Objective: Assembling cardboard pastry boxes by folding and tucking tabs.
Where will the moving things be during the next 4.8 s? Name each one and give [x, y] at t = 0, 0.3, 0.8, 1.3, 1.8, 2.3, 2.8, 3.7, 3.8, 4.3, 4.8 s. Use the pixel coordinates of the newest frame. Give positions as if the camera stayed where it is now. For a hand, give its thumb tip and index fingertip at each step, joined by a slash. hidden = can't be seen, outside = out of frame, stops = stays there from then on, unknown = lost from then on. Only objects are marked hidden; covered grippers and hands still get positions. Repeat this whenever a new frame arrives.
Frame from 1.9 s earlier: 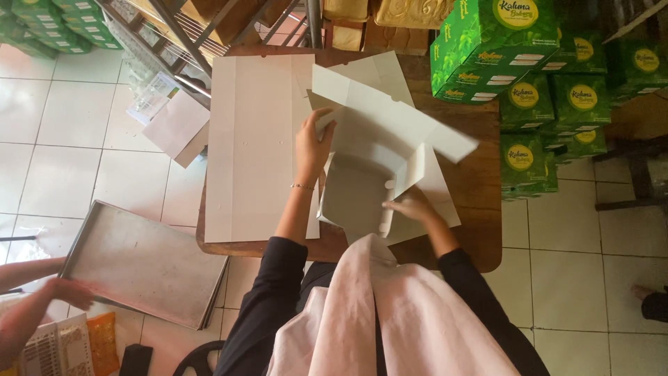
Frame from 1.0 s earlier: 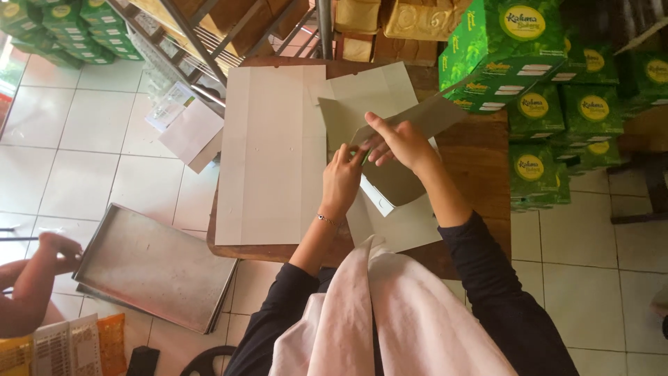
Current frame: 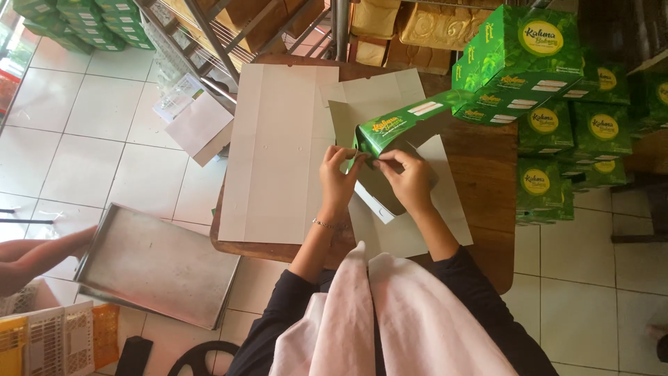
green cardboard pastry box: [397, 151] [398, 151] [401, 154] [399, 163] [388, 180] [388, 170] [386, 160] [384, 160] [382, 166] [386, 165] [390, 165]
left hand: [365, 158]/[360, 153] [370, 160]/[364, 157] [375, 170]/[364, 155] [359, 162]/[355, 155] [342, 144]/[335, 138] [406, 174]/[400, 162] [374, 154]/[372, 146] [394, 177]/[396, 168] [392, 174]/[395, 166] [397, 171]/[399, 159] [407, 174]/[408, 165]
right hand: [377, 162]/[382, 159] [379, 166]/[384, 162] [381, 164]/[380, 156] [382, 158]/[381, 151] [417, 181]/[436, 175] [416, 182]/[423, 163] [427, 178]/[427, 156] [414, 171]/[419, 168] [413, 171]/[418, 168] [415, 176]/[426, 168] [422, 175]/[436, 164]

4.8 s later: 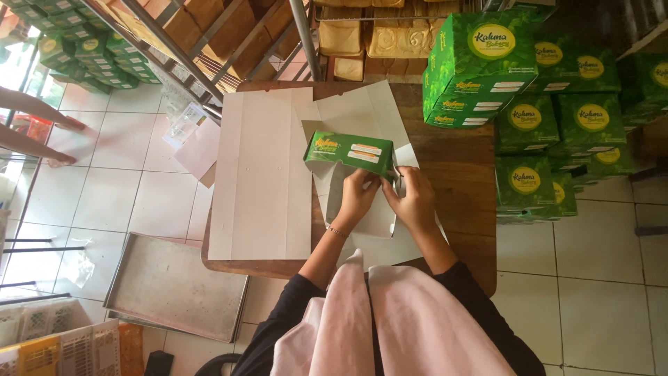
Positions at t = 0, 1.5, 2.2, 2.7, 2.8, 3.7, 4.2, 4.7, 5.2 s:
green cardboard pastry box: [358, 172] [369, 202] [370, 204] [371, 204] [371, 203] [523, 48] [509, 37] [517, 38] [517, 38]
left hand: [378, 180]/[379, 171] [319, 210]/[329, 182] [369, 220]/[332, 195] [369, 219]/[333, 194] [367, 220]/[333, 193] [481, 89]/[455, 55] [478, 62]/[451, 42] [462, 81]/[436, 59] [358, 214]/[342, 203]
right hand: [386, 179]/[398, 168] [409, 201]/[397, 178] [388, 210]/[406, 192] [388, 210]/[405, 193] [387, 210]/[406, 195] [538, 86]/[576, 47] [532, 61]/[561, 30] [546, 61]/[583, 30] [450, 208]/[468, 188]

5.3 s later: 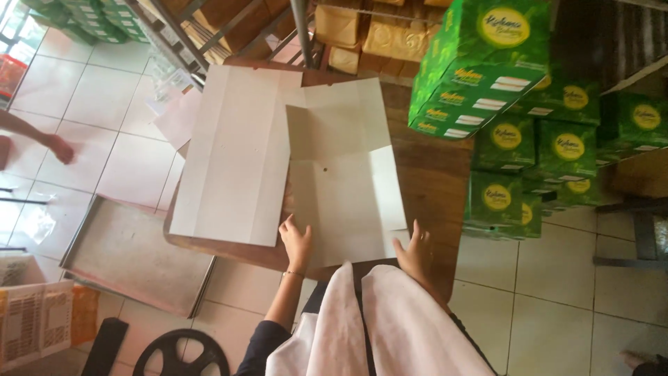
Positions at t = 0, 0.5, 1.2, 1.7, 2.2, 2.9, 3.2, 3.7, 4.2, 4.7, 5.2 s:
green cardboard pastry box: [347, 172] [342, 163] [333, 166] [343, 165] [345, 162] [362, 167] [370, 165] [362, 172] [352, 171] [349, 172] [353, 167]
left hand: [311, 225]/[294, 212] [307, 223]/[300, 217] [299, 208]/[301, 212] [308, 209]/[309, 211] [333, 223]/[331, 223] [352, 230]/[350, 230] [350, 230]/[346, 230] [347, 231]/[341, 232] [339, 232]/[336, 231] [337, 232]/[334, 232] [335, 238]/[323, 227]
right hand: [394, 238]/[417, 220] [394, 236]/[405, 214] [303, 256]/[309, 241] [329, 226]/[339, 228] [347, 227]/[348, 224] [359, 234]/[360, 228] [357, 236]/[360, 230] [354, 236]/[356, 229] [348, 233]/[349, 228] [346, 231]/[345, 226] [343, 228]/[338, 223]

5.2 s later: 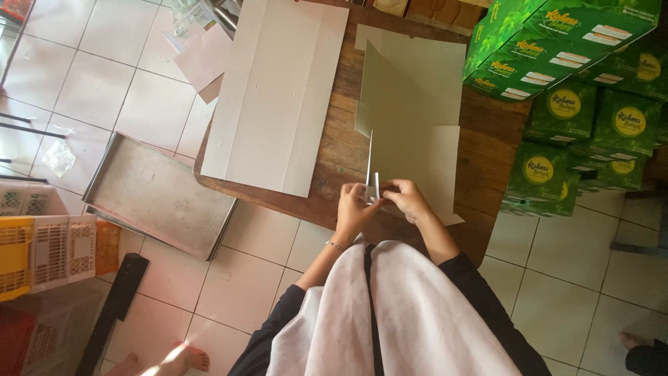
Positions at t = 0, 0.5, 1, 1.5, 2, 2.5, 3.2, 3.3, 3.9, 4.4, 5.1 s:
green cardboard pastry box: [409, 127] [406, 133] [405, 130] [402, 123] [402, 123] [401, 125] [394, 124] [393, 129] [399, 131] [404, 135] [434, 144]
left hand: [380, 201]/[367, 190] [365, 198]/[357, 195] [354, 191]/[348, 189] [416, 227]/[412, 210] [395, 188]/[386, 187] [390, 198]/[394, 182] [392, 203]/[396, 186] [390, 197]/[395, 186] [410, 199]/[417, 193] [364, 164]/[351, 158] [410, 190]/[402, 188]
right hand: [382, 192]/[377, 188] [371, 197]/[369, 190] [430, 191]/[435, 182] [422, 197]/[422, 204] [416, 196]/[414, 202] [400, 190]/[399, 197] [399, 190]/[399, 193] [399, 193]/[402, 195] [416, 201]/[428, 201] [438, 206]/[447, 200] [380, 160]/[389, 144]

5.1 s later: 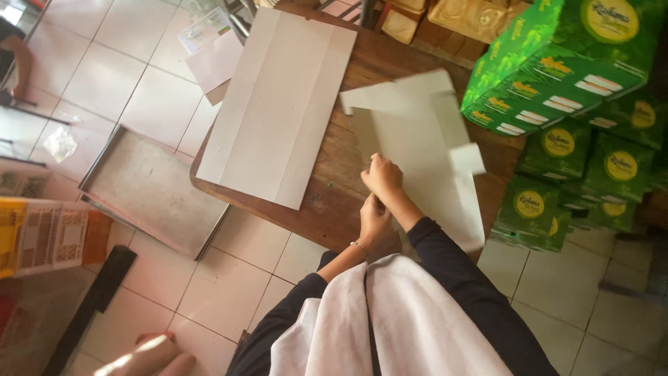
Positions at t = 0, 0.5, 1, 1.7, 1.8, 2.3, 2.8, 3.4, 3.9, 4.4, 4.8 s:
green cardboard pastry box: [417, 162] [402, 159] [401, 138] [395, 147] [394, 150] [387, 149] [383, 154] [379, 155] [375, 158] [329, 168] [341, 158]
left hand: [390, 205]/[383, 202] [372, 195]/[364, 197] [356, 171]/[350, 171] [349, 169]/[347, 168] [349, 172]/[347, 171] [350, 176]/[346, 172] [350, 182]/[337, 179] [341, 186]/[336, 181] [342, 186]/[326, 198] [375, 161]/[366, 172] [366, 157]/[365, 148]
right hand: [364, 172]/[375, 158] [385, 188]/[382, 174] [367, 169]/[372, 166] [359, 171]/[360, 164] [357, 172]/[357, 162] [354, 175]/[353, 165] [356, 180]/[350, 177] [360, 191]/[358, 180] [404, 190]/[425, 177] [382, 193]/[388, 178] [411, 189]/[417, 182]

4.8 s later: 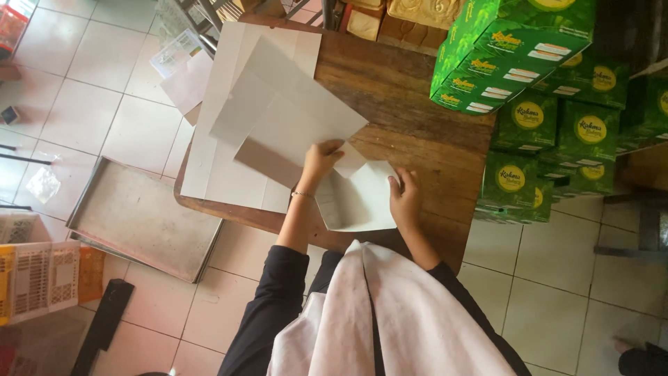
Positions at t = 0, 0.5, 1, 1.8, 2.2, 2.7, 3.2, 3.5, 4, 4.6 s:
green cardboard pastry box: [318, 157] [335, 190] [335, 188] [338, 197] [352, 195] [370, 185] [365, 179] [360, 161] [362, 169] [355, 164]
left hand: [343, 153]/[341, 144] [371, 175]/[367, 172] [374, 173]/[368, 173] [371, 178]/[366, 169] [369, 185]/[368, 167] [365, 169]/[370, 163] [361, 173]/[344, 149] [361, 169]/[354, 146] [354, 169]/[355, 162] [371, 178]/[371, 174]
right hand: [389, 178]/[394, 170] [387, 173]/[388, 172] [382, 173]/[384, 171] [389, 171]/[394, 169] [400, 166]/[404, 161] [403, 173]/[410, 173] [405, 176]/[429, 168] [401, 174]/[411, 169] [399, 177]/[403, 174] [383, 179]/[389, 176]

